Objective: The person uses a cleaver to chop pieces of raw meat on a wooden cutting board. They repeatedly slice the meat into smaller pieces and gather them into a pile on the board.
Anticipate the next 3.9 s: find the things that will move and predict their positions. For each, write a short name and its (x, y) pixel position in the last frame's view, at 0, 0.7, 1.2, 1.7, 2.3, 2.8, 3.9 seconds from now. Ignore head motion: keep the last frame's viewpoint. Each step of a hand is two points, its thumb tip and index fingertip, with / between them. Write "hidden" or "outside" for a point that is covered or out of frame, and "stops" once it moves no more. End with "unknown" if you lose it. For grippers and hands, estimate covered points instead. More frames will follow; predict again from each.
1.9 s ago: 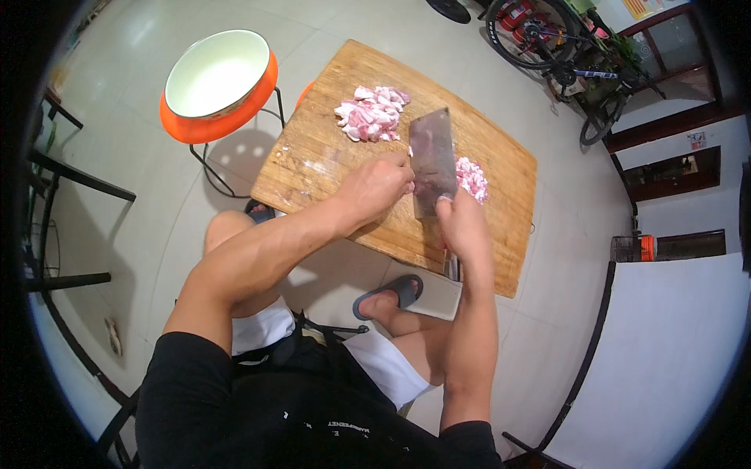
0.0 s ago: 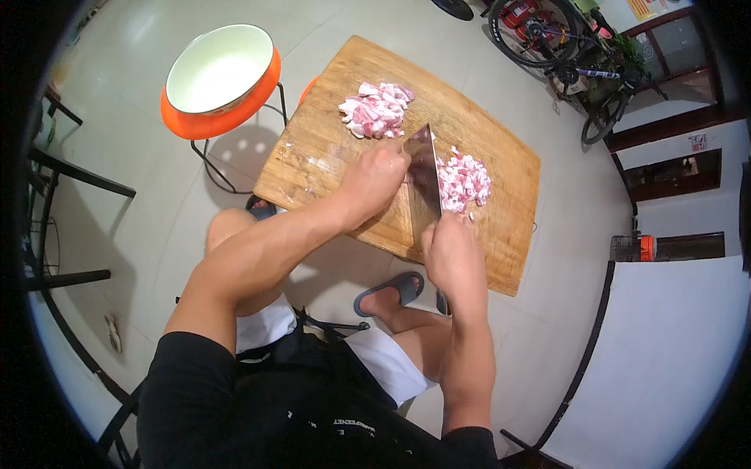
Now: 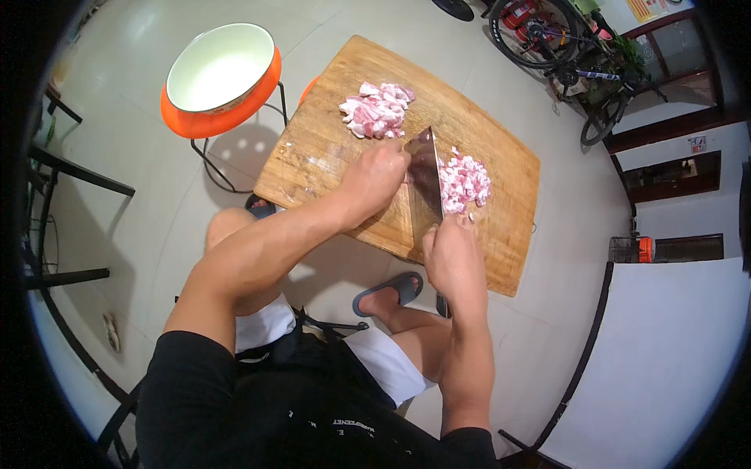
steel cleaver: (427, 183) (463, 175) (440, 192) (478, 199) (421, 191) (470, 193) (484, 185)
left hand: (395, 169)/(396, 168) (392, 159)/(403, 152) (388, 173)/(383, 166) (381, 162)/(379, 155) (378, 131)/(374, 127) (392, 133)/(397, 123) (419, 152)/(420, 155)
right hand: (434, 229)/(441, 234) (471, 205)/(468, 210) (451, 218)/(446, 220) (485, 229)/(479, 232) (429, 218)/(423, 219) (472, 218)/(466, 221) (464, 221)/(461, 213)

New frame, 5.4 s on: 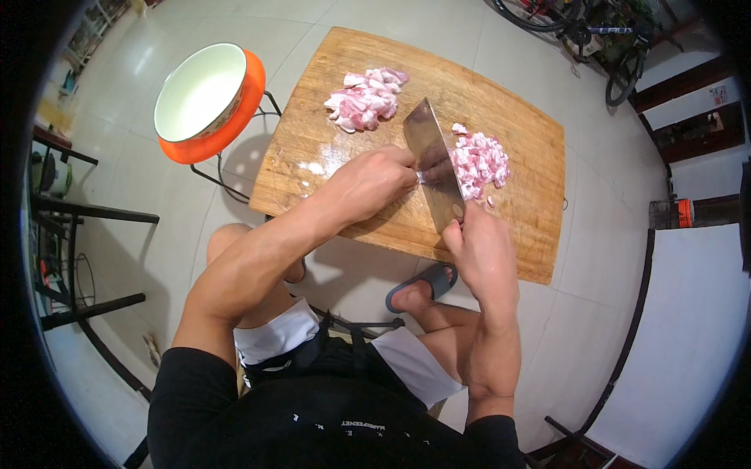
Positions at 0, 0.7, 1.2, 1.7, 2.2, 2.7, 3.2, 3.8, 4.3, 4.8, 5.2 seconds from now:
steel cleaver: (437, 172) (461, 143) (437, 173) (453, 145) (446, 156) (436, 136) (442, 162) (424, 131) (441, 152) (429, 170) (429, 135)
fatty strip of raw pork: (418, 177) (421, 171) (421, 177) (423, 173) (420, 172) (425, 186) (421, 182) (420, 189) (416, 186) (418, 190) (424, 197)
left hand: (409, 188)/(407, 181) (414, 186)/(411, 179) (415, 186)/(410, 180) (414, 187)/(413, 185) (410, 188)/(406, 184) (415, 200)/(410, 198) (417, 190)/(410, 183) (415, 191)/(410, 188) (409, 190)/(409, 183) (409, 195)/(404, 190) (413, 197)/(408, 195)
right hand: (455, 223)/(464, 221) (465, 187)/(466, 186) (457, 224)/(466, 226) (459, 177)/(454, 183) (457, 202)/(463, 205) (451, 171)/(456, 178) (458, 208)/(464, 212) (440, 173)/(451, 178) (456, 199)/(463, 201) (442, 218)/(455, 223) (443, 170)/(450, 176)

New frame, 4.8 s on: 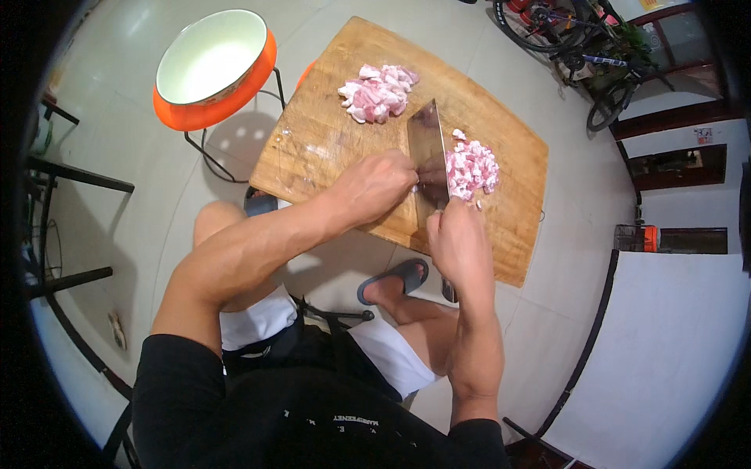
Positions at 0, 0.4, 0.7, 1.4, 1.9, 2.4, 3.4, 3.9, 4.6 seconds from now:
steel cleaver: (429, 169) (431, 136) (465, 136) (465, 135) (499, 147) (490, 157) (452, 179) (443, 148) (448, 159)
fatty strip of raw pork: (414, 186) (420, 194) (425, 176) (426, 164) (432, 166) (438, 172) (433, 180) (433, 181) (432, 170)
left hand: (405, 190)/(401, 185) (409, 192)/(404, 190) (414, 176)/(409, 167) (427, 156)/(440, 161) (424, 168)/(430, 157) (423, 185)/(427, 176) (428, 185)/(423, 177) (426, 185)/(424, 181) (425, 174)/(422, 167)
right hand: (437, 215)/(447, 221) (440, 170)/(444, 177) (468, 170)/(460, 172) (467, 169)/(459, 165) (496, 179)/(490, 178) (487, 189)/(482, 193) (462, 222)/(465, 232) (453, 194)/(460, 199) (455, 198)/(462, 207)

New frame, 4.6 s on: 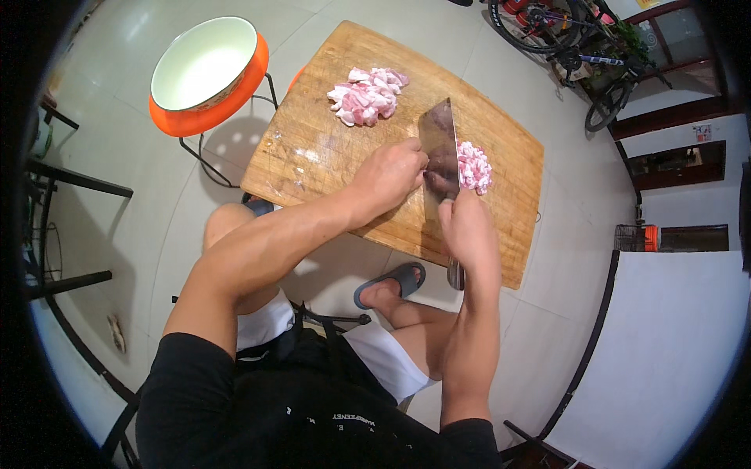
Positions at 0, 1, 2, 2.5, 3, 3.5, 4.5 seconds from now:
steel cleaver: (440, 162) (439, 177) (466, 163) (437, 183) (428, 172) (437, 184) (446, 175)
fatty strip of raw pork: (424, 174) (419, 182) (409, 178) (413, 180) (414, 179) (414, 171) (425, 172)
left hand: (417, 178)/(414, 171) (412, 185)/(410, 182) (403, 191)/(403, 182) (404, 185)/(397, 180) (405, 182)/(402, 178) (399, 171)/(401, 169) (418, 172)/(415, 167)
right hand: (447, 201)/(454, 210) (450, 213)/(454, 220) (468, 192)/(462, 200) (451, 223)/(452, 230) (441, 216)/(449, 225) (445, 222)/(448, 230) (458, 208)/(463, 215)

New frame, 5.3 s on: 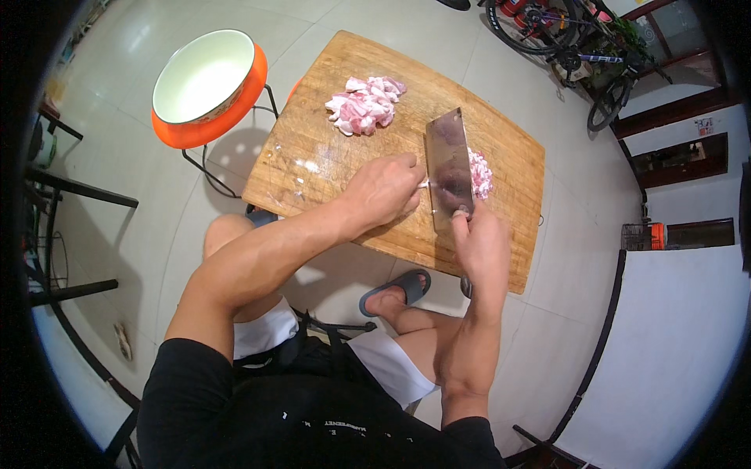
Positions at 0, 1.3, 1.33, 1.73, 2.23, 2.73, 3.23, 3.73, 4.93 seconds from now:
steel cleaver: (449, 174) (434, 175) (433, 172) (452, 166) (437, 182) (428, 168) (454, 163) (437, 175) (449, 175)
left hand: (414, 189)/(410, 183) (414, 191)/(409, 185) (414, 192)/(409, 186) (412, 193)/(405, 191) (409, 194)/(405, 191) (408, 193)/(404, 189) (410, 183)/(405, 180) (403, 183)/(400, 178) (407, 175)/(402, 171)
right hand: (461, 212)/(466, 218) (444, 214)/(450, 217) (443, 209)/(449, 213) (460, 193)/(452, 197) (451, 220)/(456, 223) (435, 206)/(442, 211) (462, 191)/(456, 199) (449, 213)/(453, 217) (461, 205)/(456, 213)

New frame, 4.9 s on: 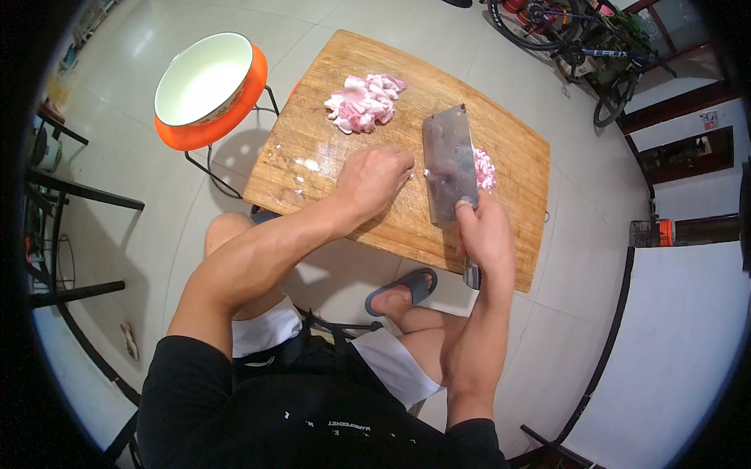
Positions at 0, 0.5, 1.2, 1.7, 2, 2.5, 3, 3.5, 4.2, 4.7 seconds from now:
steel cleaver: (451, 171) (430, 170) (423, 165) (433, 153) (465, 171) (503, 175) (447, 177) (474, 182) (460, 179) (469, 176)
fatty strip of raw pork: (412, 175) (408, 178) (408, 175) (423, 173) (432, 172) hidden hidden hidden hidden hidden
pink slice of raw pork: hidden hidden hidden hidden hidden hidden (393, 84) (393, 84) (403, 95) (406, 167)
left hand: (408, 172)/(403, 168) (402, 179)/(401, 172) (402, 176)/(398, 172) (407, 188)/(402, 183) (423, 174)/(420, 170) (422, 205)/(427, 194) (405, 157)/(397, 153) (373, 79)/(372, 72) (397, 93)/(396, 88) (407, 164)/(400, 168)
right hand: (463, 202)/(459, 210) (444, 203)/(445, 206) (433, 206)/(440, 209) (443, 183)/(443, 192) (474, 196)/(470, 199) (510, 201)/(505, 205) (463, 206)/(459, 209) (480, 208)/(476, 212) (467, 209)/(464, 209) (463, 207)/(461, 206)

